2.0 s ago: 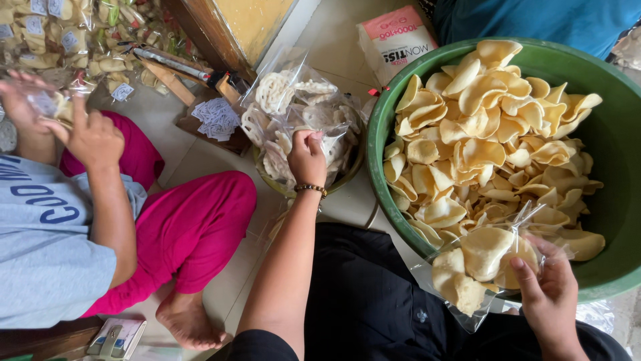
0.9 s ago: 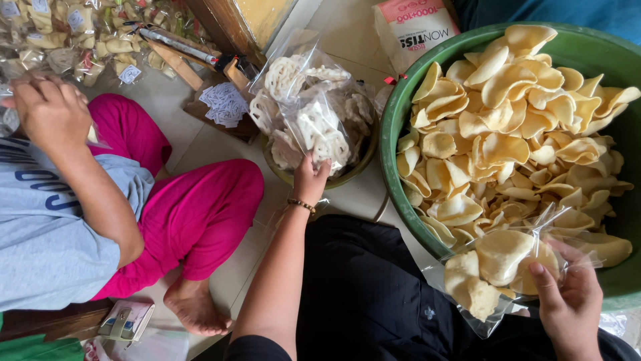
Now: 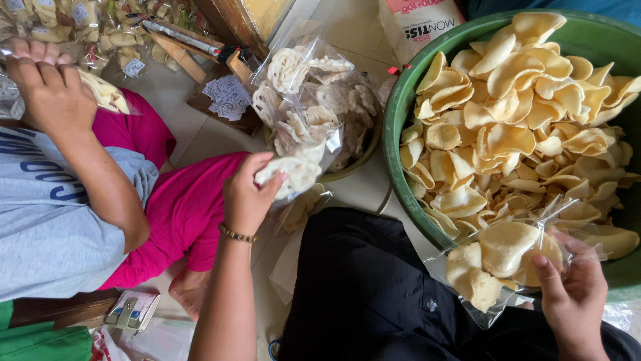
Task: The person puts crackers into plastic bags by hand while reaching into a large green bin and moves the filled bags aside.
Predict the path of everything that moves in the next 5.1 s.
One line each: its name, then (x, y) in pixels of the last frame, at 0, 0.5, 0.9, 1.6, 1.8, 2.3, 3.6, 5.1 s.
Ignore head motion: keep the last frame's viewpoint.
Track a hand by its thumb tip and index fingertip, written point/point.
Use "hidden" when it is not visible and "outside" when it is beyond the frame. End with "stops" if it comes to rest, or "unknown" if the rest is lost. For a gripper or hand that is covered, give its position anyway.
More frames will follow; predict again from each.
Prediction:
clear bag of yellow crackers: (500, 262) (499, 261) (500, 262) (496, 262) (497, 262) (499, 262) (494, 328) (455, 297)
clear bag of white lattice crackers: (298, 165) (331, 144) (332, 143) (319, 131) (319, 129) (319, 129) (320, 136) (320, 136)
left hand: (282, 175)/(271, 156) (316, 126)/(326, 129) (318, 110)/(331, 115) (368, 167)/(373, 159) (340, 181)/(354, 166) (346, 166)/(346, 129) (492, 319)/(512, 303) (442, 271)/(451, 254)
right hand: (538, 260)/(553, 238) (537, 261)/(551, 239) (536, 262)/(549, 240) (533, 262)/(545, 240) (535, 264)/(546, 242) (536, 262)/(548, 238) (549, 297)/(532, 278) (509, 317)/(510, 305)

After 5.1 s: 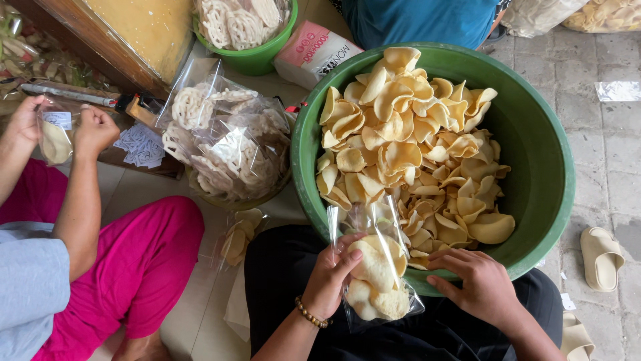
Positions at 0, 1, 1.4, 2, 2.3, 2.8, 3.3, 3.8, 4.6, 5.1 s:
clear bag of yellow crackers: (377, 273) (377, 272) (375, 272) (376, 273) (376, 273) (375, 272) (378, 280) (382, 294) (392, 317) (340, 274)
left hand: (359, 253)/(367, 237) (358, 252)/(366, 238) (358, 252)/(365, 237) (358, 251)/(365, 238) (359, 251)/(364, 239) (358, 250)/(366, 236) (359, 256)/(370, 246) (362, 261)/(381, 261) (376, 318)/(388, 274) (324, 282)/(332, 242)
right hand: (428, 278)/(429, 267) (430, 275)/(429, 266) (429, 277)/(428, 267) (428, 279)/(428, 267) (428, 278)/(429, 266) (430, 278)/(428, 267) (429, 276)/(427, 264) (428, 275)/(427, 264) (446, 249)/(427, 242) (414, 213)/(415, 214)

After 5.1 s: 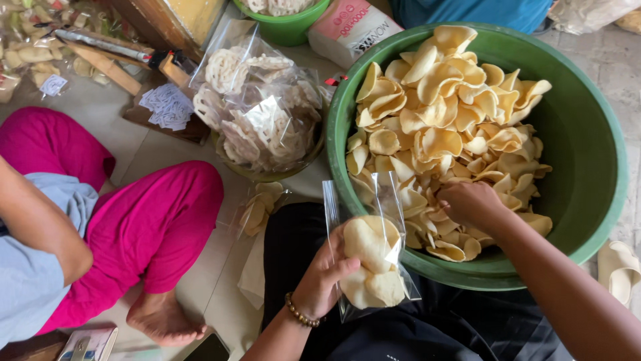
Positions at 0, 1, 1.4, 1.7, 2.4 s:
clear bag of yellow crackers: (371, 257) (410, 280) (410, 288) (404, 288) (372, 303)
left hand: (356, 263)/(363, 224) (404, 291)/(406, 241) (407, 287)/(418, 252) (403, 297)/(416, 262) (385, 298)/(391, 271)
right hand: (443, 205)/(442, 207) (460, 245)/(428, 244) (429, 270)/(417, 233) (430, 277)/(417, 256) (394, 292)/(394, 289)

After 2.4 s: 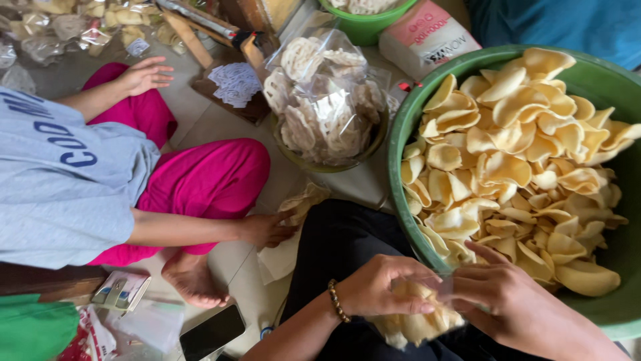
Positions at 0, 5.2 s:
clear bag of yellow crackers: (416, 313) (284, 195)
large green basin of crackers: (541, 189) (556, 196)
left hand: (430, 311)/(439, 286) (419, 235)/(411, 206)

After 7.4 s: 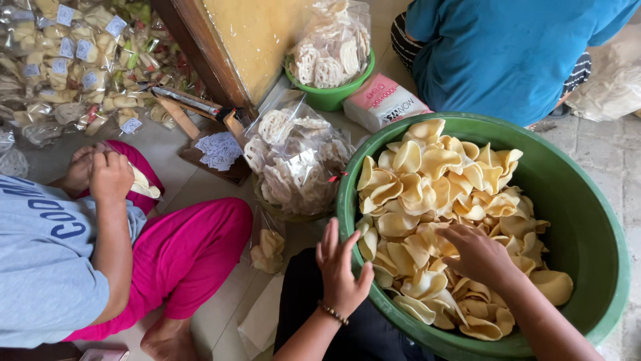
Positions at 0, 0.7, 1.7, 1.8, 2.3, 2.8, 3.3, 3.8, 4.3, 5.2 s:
stack of empty plastic bags: hidden hidden hidden hidden hidden (435, 39) (379, 85) (376, 86) (369, 306) (366, 357)
clear wrapper with yellow label: hidden hidden hidden hidden hidden (435, 39) (380, 85) (378, 83) (371, 305) (359, 356)
left hand: (370, 265)/(360, 233) (438, 187)/(441, 166) (439, 182)/(441, 169) (439, 182)/(440, 172) (450, 182)/(447, 165) (452, 180)/(444, 159) (413, 105)/(383, 69) (358, 82)/(354, 80) (357, 304)/(333, 303) (295, 302)/(310, 320)
right hand: (443, 261)/(434, 230) (454, 241)/(460, 215) (466, 202)/(471, 173) (466, 202)/(470, 174) (468, 201)/(471, 171) (469, 201)/(475, 173) (487, 194)/(495, 168) (494, 188)/(501, 169) (445, 304)/(417, 286) outside

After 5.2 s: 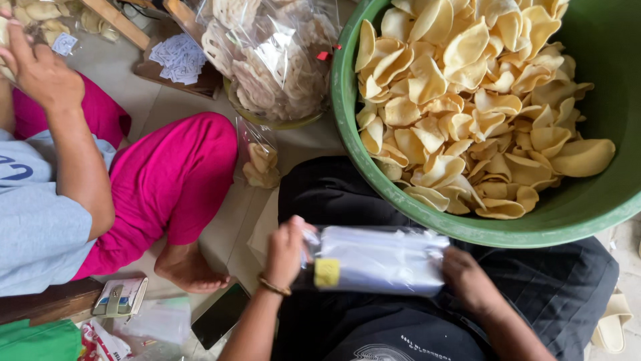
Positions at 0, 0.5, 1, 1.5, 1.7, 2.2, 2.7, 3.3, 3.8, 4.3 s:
stack of empty plastic bags: (379, 261) (524, 290) (440, 264) (464, 257) (464, 257) (449, 272) (444, 270) (457, 271) (469, 269) (469, 269)
clear wrapper with yellow label: (371, 261) (247, 173) (282, 152) (374, 211) (513, 258) outside (632, 220) stops
single empty clear plastic bag: hidden hidden hidden hidden hidden hidden hidden (451, 274) (455, 273) (562, 147)
left hand: (296, 219)/(315, 234) (140, 212)/(168, 201) (206, 182)/(218, 172) (336, 254)/(364, 249) (453, 306)/(472, 291) (414, 296)/(439, 265) (413, 285)/(428, 273) (454, 267)/(445, 277) (453, 246)/(450, 234) (421, 199)/(421, 189)
right hand: (434, 270)/(429, 263) (557, 302)/(566, 317) (414, 276)/(419, 258) (444, 308)/(417, 251) (463, 291)/(449, 259) (632, 253)/(639, 256) (592, 255)/(590, 238) (458, 296)/(463, 282) (495, 308)/(480, 297) (519, 192)/(483, 176)

